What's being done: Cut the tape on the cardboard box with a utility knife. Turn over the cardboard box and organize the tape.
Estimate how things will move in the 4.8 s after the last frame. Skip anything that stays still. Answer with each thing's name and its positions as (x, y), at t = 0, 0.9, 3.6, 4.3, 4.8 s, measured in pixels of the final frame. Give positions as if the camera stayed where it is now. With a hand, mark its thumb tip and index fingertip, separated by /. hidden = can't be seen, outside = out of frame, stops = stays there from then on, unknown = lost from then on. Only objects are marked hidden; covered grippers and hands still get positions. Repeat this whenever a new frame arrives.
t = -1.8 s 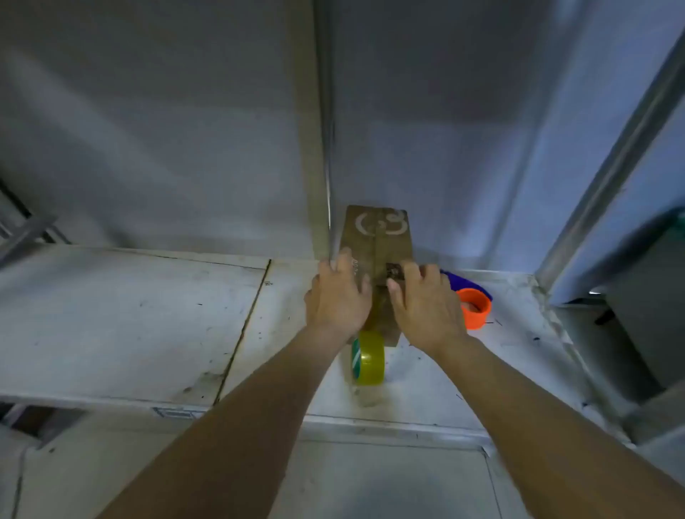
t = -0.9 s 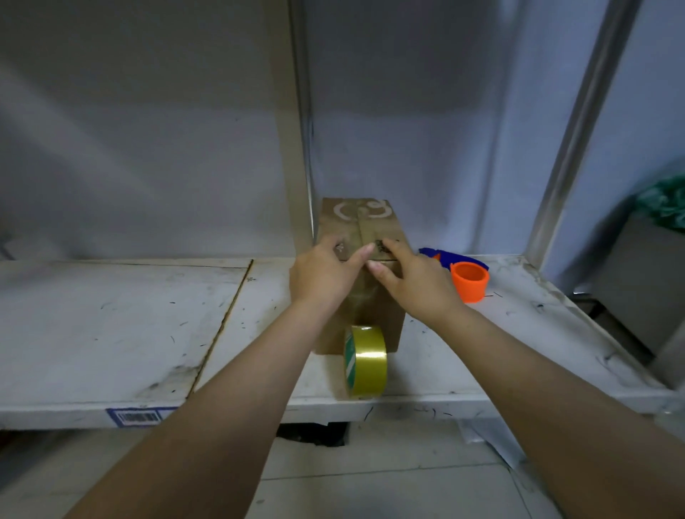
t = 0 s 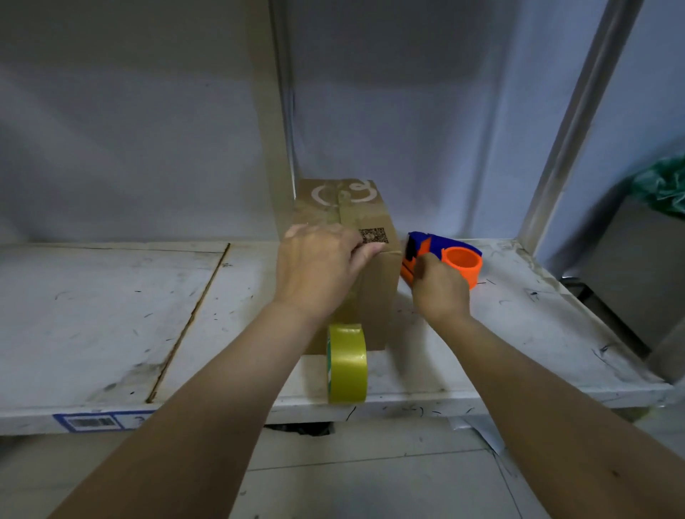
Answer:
yellowish tape roll: (346, 363) (346, 363) (305, 358) (221, 359) (221, 354)
orange utility knife: (410, 273) (422, 279) (457, 284) (418, 340) (432, 405)
left hand: (380, 240)/(352, 249) (366, 241)/(350, 250) (313, 319)/(297, 316) (262, 346)/(264, 334) (269, 304)/(263, 290)
right hand: (422, 274)/(419, 275) (421, 302)/(426, 293) (450, 282)/(462, 288) (426, 337)/(438, 348) (433, 282)/(446, 277)

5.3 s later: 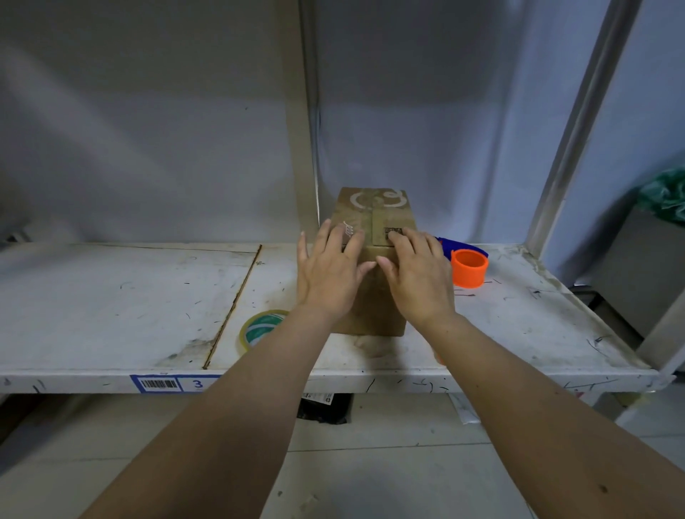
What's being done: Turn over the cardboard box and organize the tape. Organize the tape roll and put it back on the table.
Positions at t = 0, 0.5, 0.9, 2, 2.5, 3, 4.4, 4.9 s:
brown cardboard box: (371, 260) (371, 259) (372, 259) (363, 238) (363, 243) stops
yellowish tape roll: (267, 332) (267, 332) (267, 332) (267, 332) (267, 332) (325, 312) (373, 311) (376, 308)
left hand: (372, 256)/(358, 225) (366, 290)/(355, 227) (359, 293)/(355, 231) (350, 256)/(331, 208) (310, 334)/(281, 311) (324, 305)/(305, 288) (371, 323)/(366, 286) (376, 321)/(369, 291)
right hand: (382, 254)/(394, 231) (371, 297)/(394, 242) (368, 304)/(392, 243) (381, 247)/(381, 207) (364, 297)/(362, 280) (380, 299)/(372, 289) (390, 281)/(383, 283) (395, 282)/(389, 272)

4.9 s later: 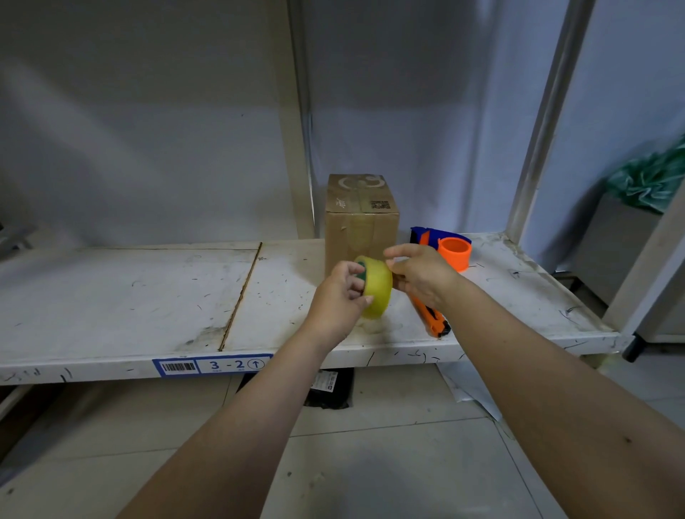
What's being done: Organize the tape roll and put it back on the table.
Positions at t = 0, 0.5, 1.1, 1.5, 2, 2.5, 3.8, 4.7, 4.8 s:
yellowish tape roll: (372, 287) (365, 283) (361, 282) (368, 284) (365, 286) (373, 286) (370, 304) (360, 304) (364, 302)
left hand: (373, 296)/(367, 271) (364, 294)/(359, 274) (363, 288)/(359, 268) (370, 290)/(363, 270) (368, 290)/(364, 272) (375, 291)/(372, 270) (373, 284)/(365, 263) (355, 259)/(360, 264) (364, 262)/(366, 265)
right hand: (388, 263)/(383, 256) (374, 268)/(367, 252) (365, 276)/(360, 264) (368, 273)/(368, 270) (363, 281)/(360, 267) (372, 267)/(372, 263) (381, 266)/(376, 266) (371, 267)/(387, 239) (375, 263)/(390, 239)

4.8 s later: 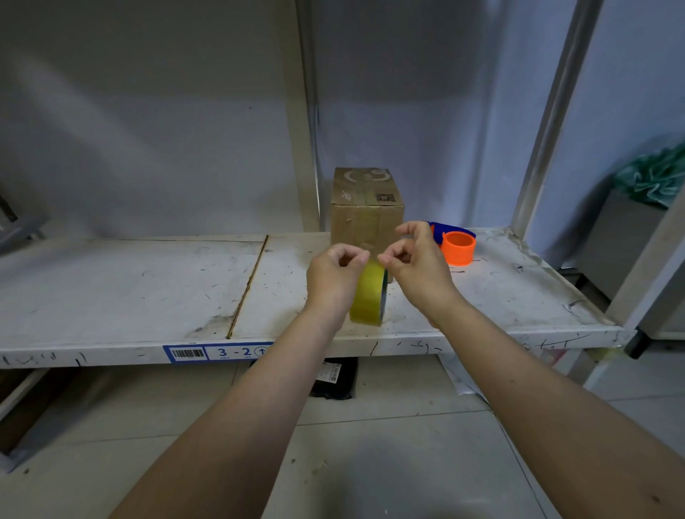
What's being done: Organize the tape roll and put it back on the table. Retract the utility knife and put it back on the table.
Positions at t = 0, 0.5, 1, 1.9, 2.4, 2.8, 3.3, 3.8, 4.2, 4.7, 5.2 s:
yellowish tape roll: (368, 292) (373, 295) (372, 284) (381, 290) (388, 285) (390, 269) (430, 267) (508, 241) (497, 242) stops
orange utility knife: (433, 311) (433, 311) (433, 311) (433, 311) (433, 311) (433, 311) (433, 311) (433, 311) (433, 311) (433, 311) (425, 298)
left hand: (368, 253)/(371, 255) (365, 250)/(372, 252) (363, 235)/(374, 243) (373, 237)/(371, 246) (391, 254)/(364, 246) (393, 262)/(377, 254) (414, 269)/(417, 260) (448, 257)/(444, 248) (435, 259)/(432, 246) (427, 263)/(425, 249) (407, 294)/(410, 283)
right hand: (379, 254)/(394, 230) (387, 247)/(396, 235) (380, 246)/(376, 237) (382, 242)/(383, 245) (393, 239)/(393, 244) (419, 232)/(424, 237) (438, 250)/(433, 264) (509, 259)/(501, 250) (500, 252)/(492, 248) (469, 254)/(474, 257) (420, 299)/(440, 296)

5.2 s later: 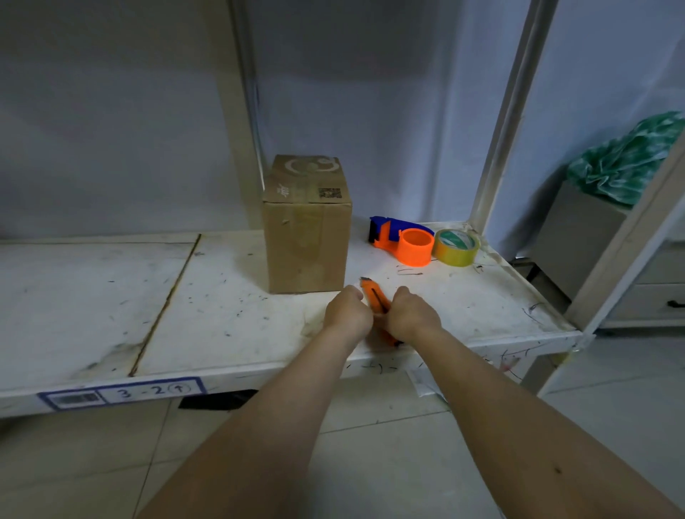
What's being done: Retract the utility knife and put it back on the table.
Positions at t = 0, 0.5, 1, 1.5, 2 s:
orange utility knife: (380, 307) (386, 281) (382, 274) stops
left hand: (357, 309)/(361, 293) (367, 305)/(373, 292) (370, 270)/(384, 282) (371, 267)/(387, 278) (369, 268)/(389, 273)
right hand: (374, 310)/(396, 306) (377, 293)/(380, 301) (388, 272)/(370, 289) (387, 277)/(373, 285) (387, 274)/(372, 283)

